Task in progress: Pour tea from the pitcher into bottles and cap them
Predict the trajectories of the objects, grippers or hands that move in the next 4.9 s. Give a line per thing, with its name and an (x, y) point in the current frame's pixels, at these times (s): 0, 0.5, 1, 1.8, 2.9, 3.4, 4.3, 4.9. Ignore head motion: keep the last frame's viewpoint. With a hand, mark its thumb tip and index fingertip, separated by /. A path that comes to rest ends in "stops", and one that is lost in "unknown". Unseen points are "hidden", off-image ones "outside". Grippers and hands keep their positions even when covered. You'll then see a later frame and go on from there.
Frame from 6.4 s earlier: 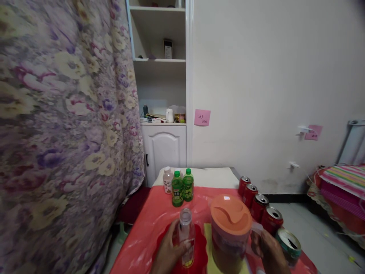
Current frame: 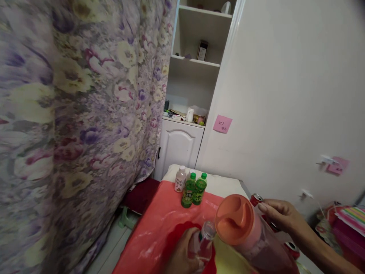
tea pitcher with orange lid: (255, 238) (255, 238) (255, 238) (259, 236) (261, 235) stops
right hand: (259, 203)/(274, 220) (257, 202)/(271, 220) (257, 199)/(270, 218) (259, 197)/(272, 216) (260, 194)/(276, 212) stops

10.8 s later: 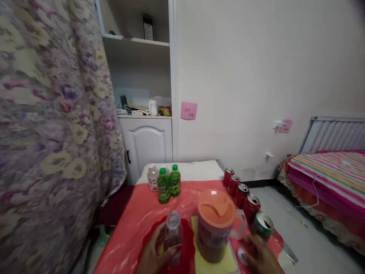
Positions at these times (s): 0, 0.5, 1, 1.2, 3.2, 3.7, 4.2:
clear plastic bottle with yellow label: (173, 239) (172, 241) (172, 253) (169, 255) hidden (168, 253) (168, 252)
white bottle cap: (243, 256) (243, 253) (210, 270) (192, 245) (166, 232) stops
left hand: (175, 248)/(170, 223) (174, 249)/(169, 225) (172, 262)/(170, 229) (169, 267)/(168, 230) unknown
right hand: (244, 252)/(241, 243) (248, 263)/(242, 252) outside/(207, 265) (199, 260)/(188, 236) (155, 251)/(166, 218) (163, 254)/(168, 219) (164, 246)/(160, 221)

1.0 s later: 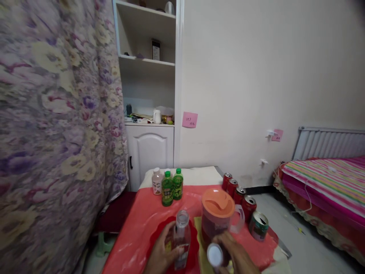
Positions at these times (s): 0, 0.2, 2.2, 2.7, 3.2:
white bottle cap: (215, 255) (199, 232) (179, 218) stops
right hand: (220, 273)/(212, 251) (205, 244)/(195, 226) (172, 231)/(177, 209) (177, 236)/(178, 210) (178, 229)/(172, 211)

